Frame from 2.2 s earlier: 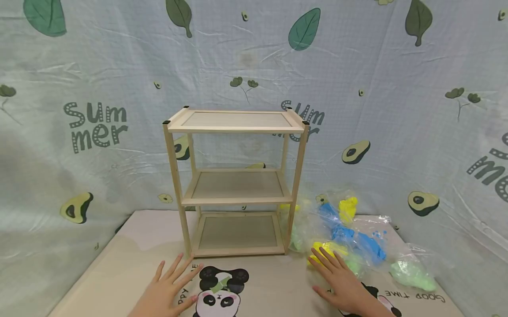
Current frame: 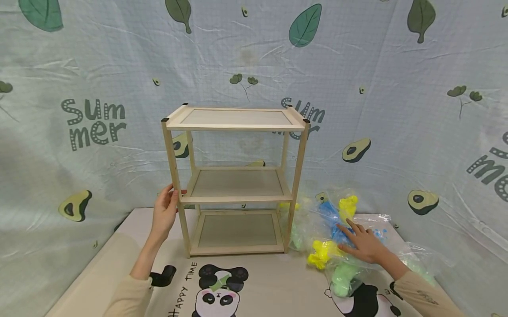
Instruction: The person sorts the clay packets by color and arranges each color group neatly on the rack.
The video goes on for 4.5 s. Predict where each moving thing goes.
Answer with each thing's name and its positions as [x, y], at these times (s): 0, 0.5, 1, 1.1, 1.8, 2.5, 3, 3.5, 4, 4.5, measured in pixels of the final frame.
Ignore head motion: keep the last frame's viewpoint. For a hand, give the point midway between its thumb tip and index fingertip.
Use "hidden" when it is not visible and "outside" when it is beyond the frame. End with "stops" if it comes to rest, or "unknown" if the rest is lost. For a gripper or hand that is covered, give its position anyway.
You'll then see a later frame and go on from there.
blue clay packet: [340, 234] [341, 235] [342, 234] [342, 234] [344, 196] [324, 124] [277, 120] [271, 121] [269, 122] [252, 121]
right hand: [334, 236] [334, 239] [336, 239] [337, 238] [338, 200] [322, 127] [275, 121] [270, 122] [275, 126] [256, 130]

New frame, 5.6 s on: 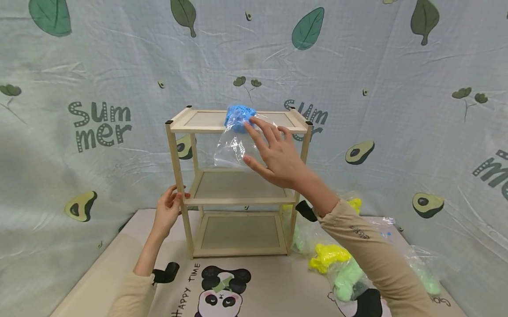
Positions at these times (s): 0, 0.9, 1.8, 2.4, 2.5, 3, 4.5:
blue clay packet: [240, 121] [220, 113] [215, 113] stops
right hand: [240, 140] [206, 141] [211, 133] [217, 129] [217, 133] [209, 144] [347, 201]

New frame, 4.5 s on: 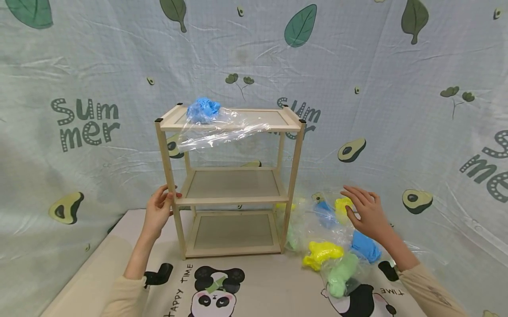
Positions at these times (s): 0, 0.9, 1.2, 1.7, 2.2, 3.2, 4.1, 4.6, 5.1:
blue clay packet: [366, 247] [366, 247] [366, 247] [364, 246] [363, 244] [367, 242] [378, 227] hidden [368, 195]
right hand: [340, 199] [365, 239] [364, 244] [360, 247] [359, 250] [359, 249] [368, 235] [367, 223] [361, 205]

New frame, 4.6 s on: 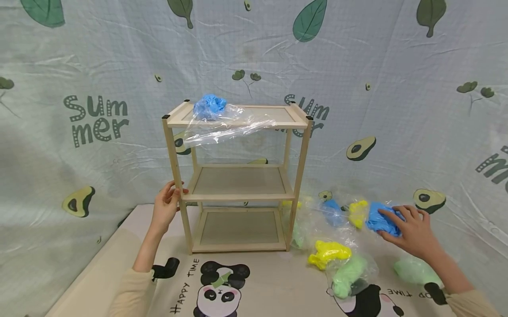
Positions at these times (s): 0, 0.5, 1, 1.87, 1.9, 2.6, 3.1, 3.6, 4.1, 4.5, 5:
blue clay packet: [383, 218] [377, 202] [373, 163] [335, 106] [332, 104] [269, 90] [246, 92] [243, 102] [241, 105] [243, 109] [243, 109]
right hand: [375, 224] [370, 205] [367, 166] [327, 109] [324, 108] [265, 97] [240, 98] [236, 102] [236, 106] [237, 112] [243, 114]

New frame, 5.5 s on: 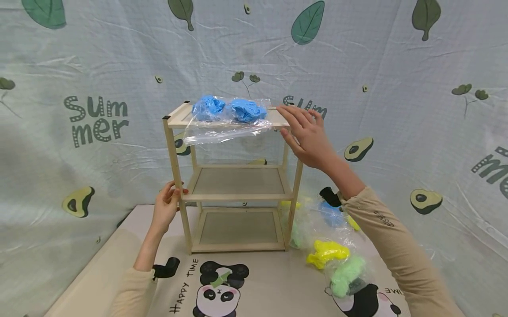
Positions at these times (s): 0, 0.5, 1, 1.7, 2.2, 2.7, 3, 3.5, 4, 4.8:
right hand: [276, 120] [310, 148] [327, 177] [330, 203] [331, 212] [326, 219] [326, 221] [326, 224] [325, 224] [330, 212]

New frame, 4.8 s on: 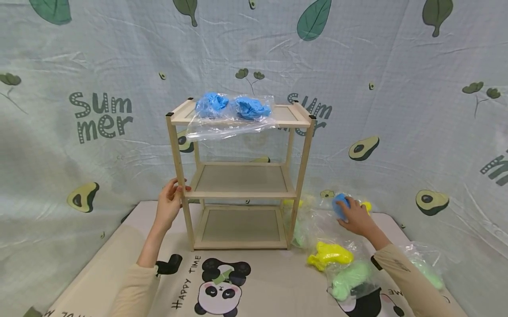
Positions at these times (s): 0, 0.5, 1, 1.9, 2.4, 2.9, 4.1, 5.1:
blue clay packet: [342, 207] [349, 195] [361, 181] [373, 116] [348, 89] [311, 87] [292, 107] [292, 108]
right hand: [334, 211] [345, 201] [358, 185] [366, 125] [337, 99] [298, 98] [288, 115] [315, 143]

